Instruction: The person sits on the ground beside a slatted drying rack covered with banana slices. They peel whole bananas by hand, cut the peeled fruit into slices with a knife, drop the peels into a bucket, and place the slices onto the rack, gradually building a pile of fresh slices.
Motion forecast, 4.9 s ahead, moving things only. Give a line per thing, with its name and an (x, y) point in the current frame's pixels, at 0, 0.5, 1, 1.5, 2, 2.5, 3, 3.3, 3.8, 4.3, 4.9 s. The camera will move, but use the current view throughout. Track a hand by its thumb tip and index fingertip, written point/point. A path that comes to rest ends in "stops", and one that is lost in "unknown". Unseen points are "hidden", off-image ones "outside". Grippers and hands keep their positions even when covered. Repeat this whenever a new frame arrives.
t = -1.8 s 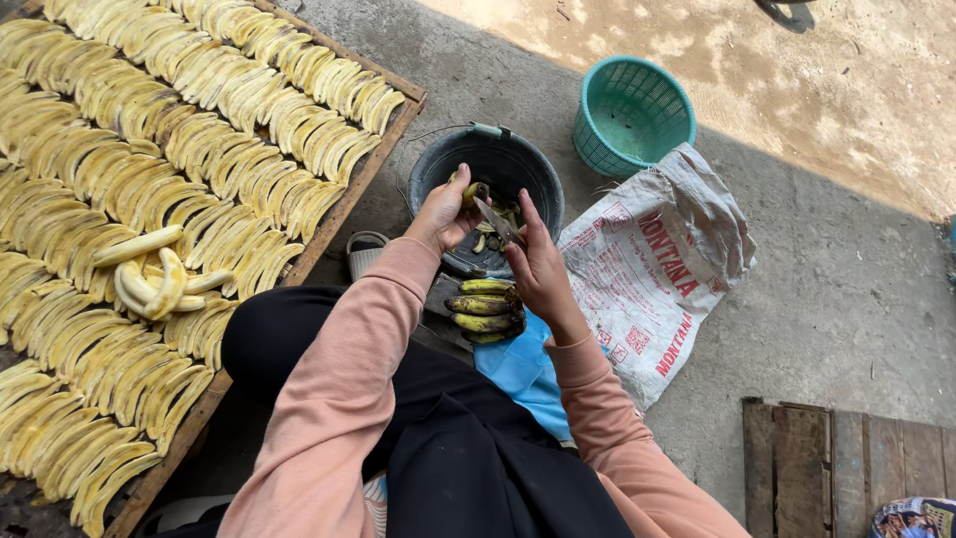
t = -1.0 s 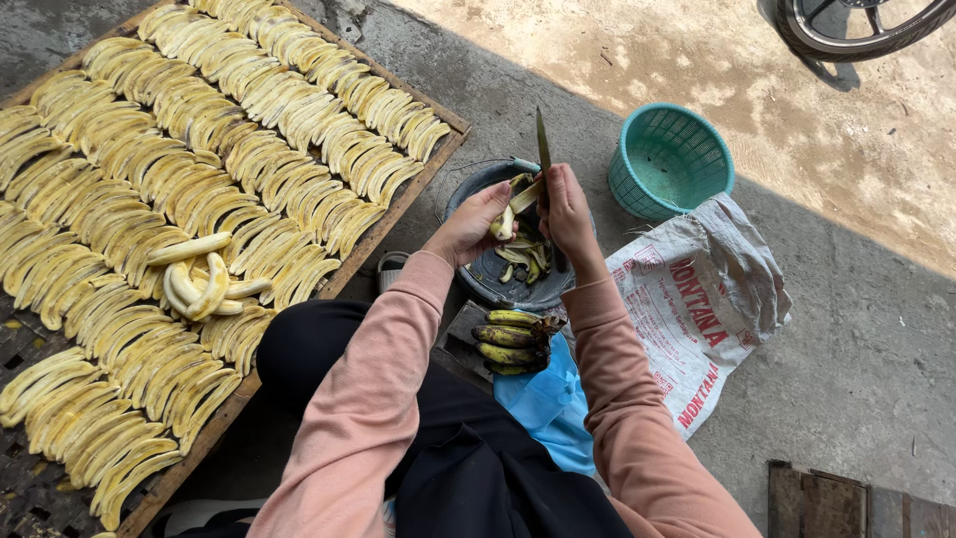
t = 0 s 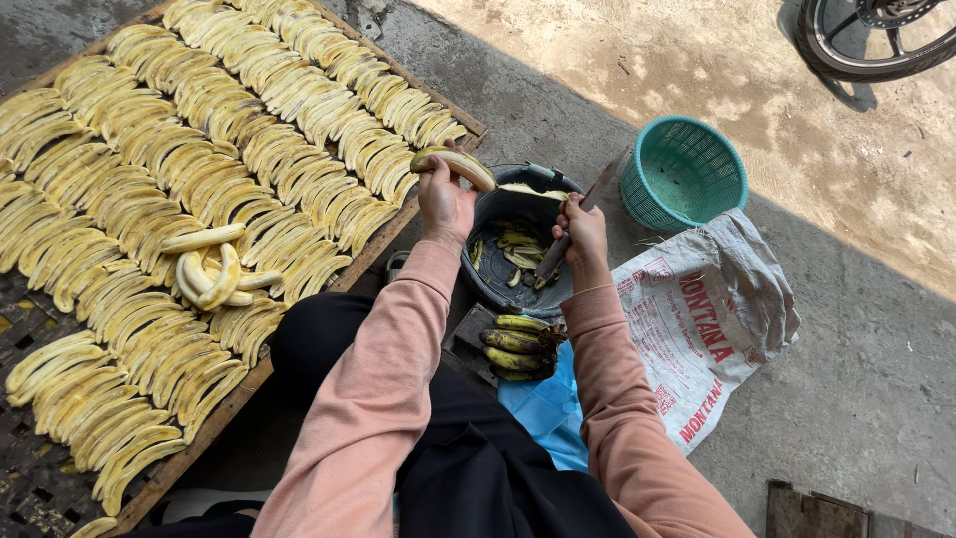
long knife: (583, 209) (526, 181) (606, 147) (564, 183) (576, 180) (492, 213) (464, 228) (462, 223) (465, 200) (464, 178) (575, 345)
single banana: (456, 166) (468, 183) (512, 208) (502, 173) (472, 167) (450, 171) (445, 177) (446, 179) (452, 194) (335, 233) (221, 255)
left hand: (434, 158)/(436, 142) (478, 162)/(484, 163) (533, 209)/(530, 196) (524, 187)/(505, 162) (452, 150)/(461, 140) (419, 137)/(436, 126) (408, 136)/(427, 131) (407, 132)/(427, 129) (427, 155)/(444, 151) (339, 197)/(343, 200) (526, 348)/(520, 318)
right hand: (568, 191)/(562, 196) (502, 201)/(502, 182) (591, 151)/(591, 161) (550, 175)/(541, 177) (558, 170)/(553, 176) (503, 231)/(501, 190) (475, 245)/(470, 199) (474, 238)/(469, 193) (465, 207)/(455, 169) (443, 186)/(439, 128) (552, 342)/(569, 333)

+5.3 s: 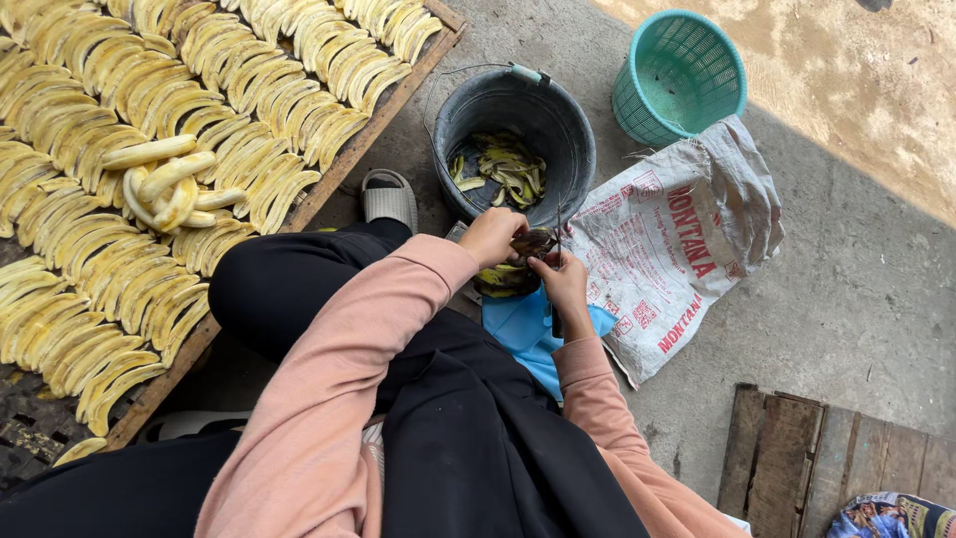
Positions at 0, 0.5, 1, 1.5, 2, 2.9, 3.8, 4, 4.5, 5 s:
long knife: (559, 257) (550, 253) (554, 255) (532, 282) (524, 270) (522, 288) (601, 230) (553, 168) (528, 118) (540, 68)
single banana: (517, 239) (503, 239) (497, 233) (499, 215) (512, 219) (511, 222) (502, 158) (508, 135) (510, 145) (480, 100)
left hand: (513, 247)/(522, 232) (501, 222)/(482, 222) (517, 238)/(478, 225) (513, 249)/(502, 218) (512, 239)/(509, 214) (514, 238)/(507, 208) (493, 141)/(501, 137) (516, 147)/(508, 119) (510, 141)/(516, 110) (508, 122)/(519, 91)
right hand: (530, 259)/(541, 263) (522, 249)/(531, 257) (529, 249)/(537, 255) (524, 289)/(530, 302) (514, 272)/(520, 287) (514, 290)/(515, 309) (599, 219)/(592, 187) (559, 169)/(579, 125) (522, 132)/(542, 110) (545, 75)/(527, 98)

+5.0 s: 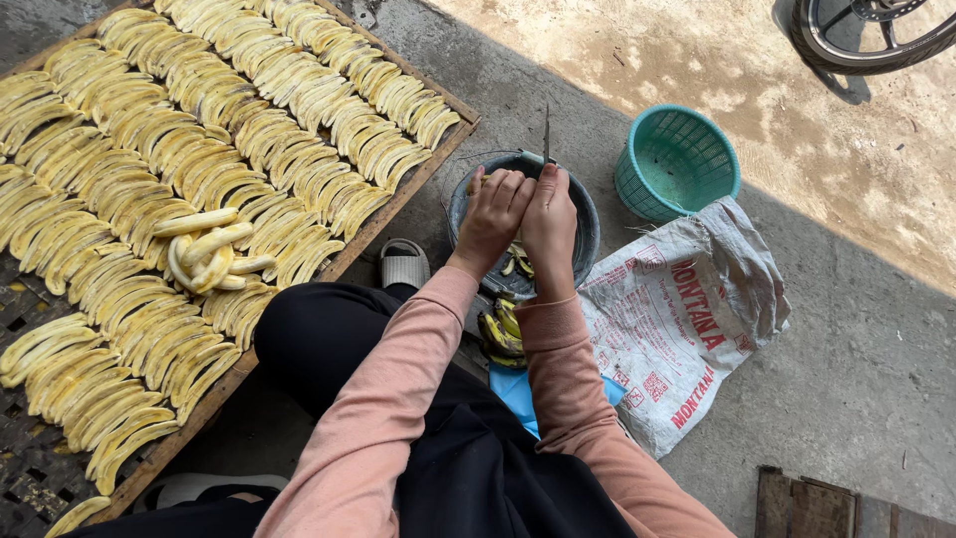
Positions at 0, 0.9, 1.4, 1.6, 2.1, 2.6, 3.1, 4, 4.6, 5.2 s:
long knife: (547, 157) (534, 189) (647, 123) (571, 166) (558, 169) (535, 211) (475, 241) (477, 233) (461, 206) (594, 288)
single banana: (493, 182) (462, 170) (515, 186) (519, 177) (483, 193) (467, 201) (448, 199) (458, 198) (426, 209) (256, 224)
left hand: (518, 201)/(528, 176) (483, 167)/(463, 156) (511, 182)/(532, 174) (506, 175)/(514, 171) (502, 187)/(503, 164) (443, 144)/(460, 140) (412, 160)/(438, 154) (423, 157)/(444, 156) (419, 161)/(428, 157) (498, 250)/(479, 220)
right hand: (551, 163)/(535, 181) (501, 190)/(504, 176) (619, 112)/(622, 111) (552, 152)/(536, 147) (531, 166)/(530, 172) (545, 207)/(542, 173) (482, 254)/(476, 217) (476, 231)/(474, 194) (441, 204)/(436, 156) (566, 310)/(595, 286)

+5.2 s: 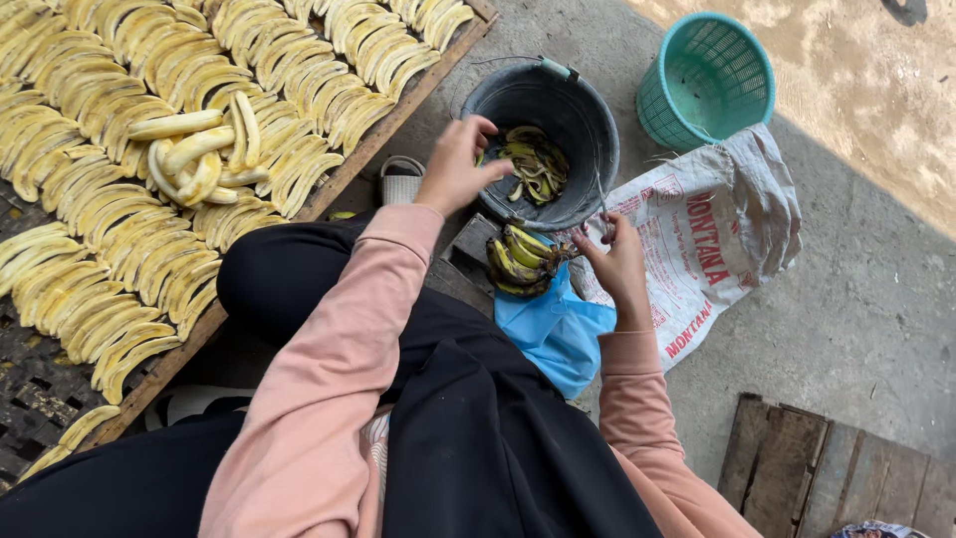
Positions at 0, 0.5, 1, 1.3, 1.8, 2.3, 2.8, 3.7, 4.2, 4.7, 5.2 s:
long knife: (605, 217) (561, 251) (572, 243) (546, 191) (536, 164) (630, 93) (551, 96) (632, 129) (485, 152) (485, 141) (477, 130)
single banana: hidden hidden (528, 216) (527, 152) (523, 154) (515, 143) (513, 111) (439, 99) (455, 97) (469, 109) (440, 128)
left hand: (507, 171)/(488, 137) (518, 277)/(527, 258) (536, 175)/(536, 186) (509, 124)/(512, 126) (518, 132)/(526, 135) (522, 107)/(536, 119) (489, 97)/(508, 94) (413, 70)/(418, 55) (414, 54)/(440, 40) (423, 65)/(452, 62) (438, 80)/(445, 66)
right hand: (573, 239)/(605, 215) (539, 247)/(564, 241) (558, 241)/(608, 225) (547, 206)/(588, 165) (532, 176)/(562, 147) (643, 69)/(623, 85) (526, 99)/(520, 102) (619, 92)/(613, 96) (494, 168)/(491, 120) (485, 146)/(485, 95) (458, 128)/(470, 64)

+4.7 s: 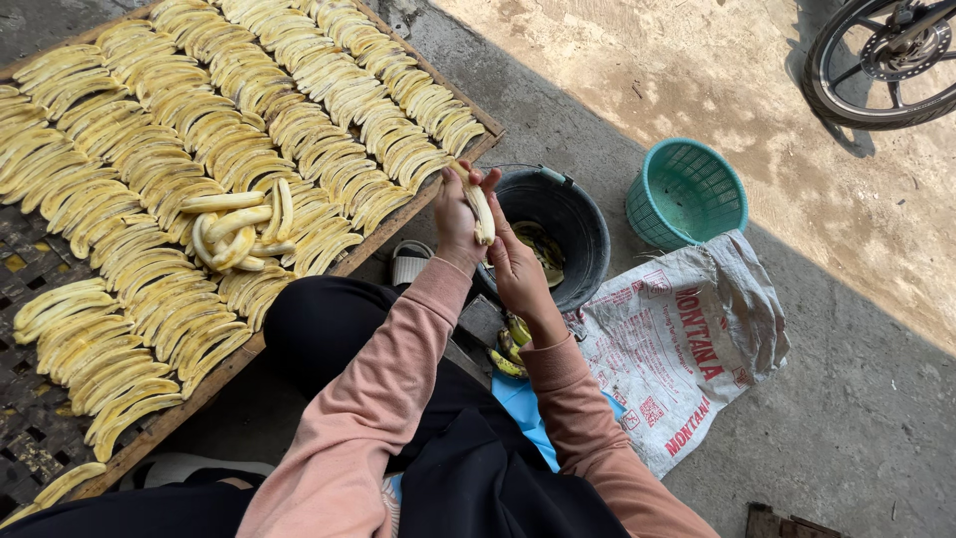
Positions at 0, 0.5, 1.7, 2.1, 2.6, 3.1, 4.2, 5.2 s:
long knife: (490, 232) (483, 223) (548, 328) (538, 328) (549, 316) (554, 303) (601, 181) (600, 239)
single banana: (478, 205) (451, 220) (258, 199) stops
single banana: hidden hidden (522, 308) (517, 313) (508, 313) (491, 234) (521, 248) (473, 188)
left hand: (440, 168)/(465, 167) (452, 180)/(460, 170) (515, 326)/(532, 294) (521, 337)/(541, 307) (502, 325)/(521, 311) (494, 211)/(500, 221) (515, 256)/(537, 238) (450, 175)/(462, 163)
right hand: (490, 236)/(493, 194) (467, 220)/(481, 169) (534, 335)/(554, 329) (531, 330)/(544, 325) (520, 325)/(520, 318) (548, 287)/(577, 261) (603, 173)/(603, 182) (597, 210)/(592, 211)

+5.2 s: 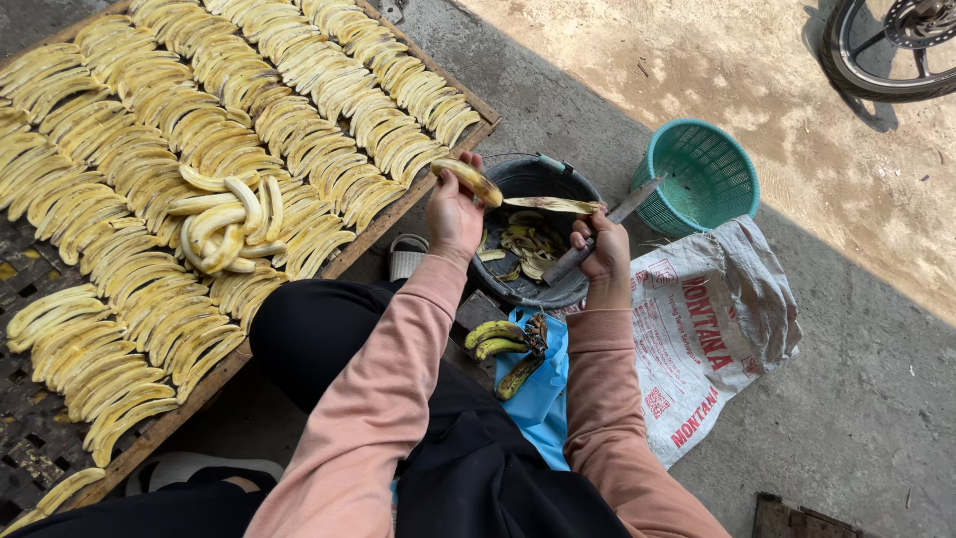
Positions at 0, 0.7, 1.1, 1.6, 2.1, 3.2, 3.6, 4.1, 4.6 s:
long knife: (602, 229) (542, 200) (595, 199) (526, 221) (600, 168) (479, 241) (485, 226) (478, 201) (573, 277)
single banana: (469, 179) (500, 192) (512, 197) (473, 192) (482, 203) (459, 194) (475, 213) (420, 215) (299, 209)
left hand: (445, 167)/(457, 154) (519, 191)/(513, 186) (511, 178)/(507, 153) (449, 161)/(468, 152) (464, 171)/(490, 165) (421, 155)/(442, 151) (440, 168)/(462, 172) (425, 167)/(428, 155) (451, 184)/(439, 190)
right hand: (599, 198)/(593, 199) (519, 196)/(520, 200) (578, 187)/(568, 196) (510, 224)/(518, 189) (572, 159)/(567, 166) (489, 257)/(488, 213) (487, 228)/(479, 188) (455, 195)/(435, 139) (548, 294)/(575, 281)

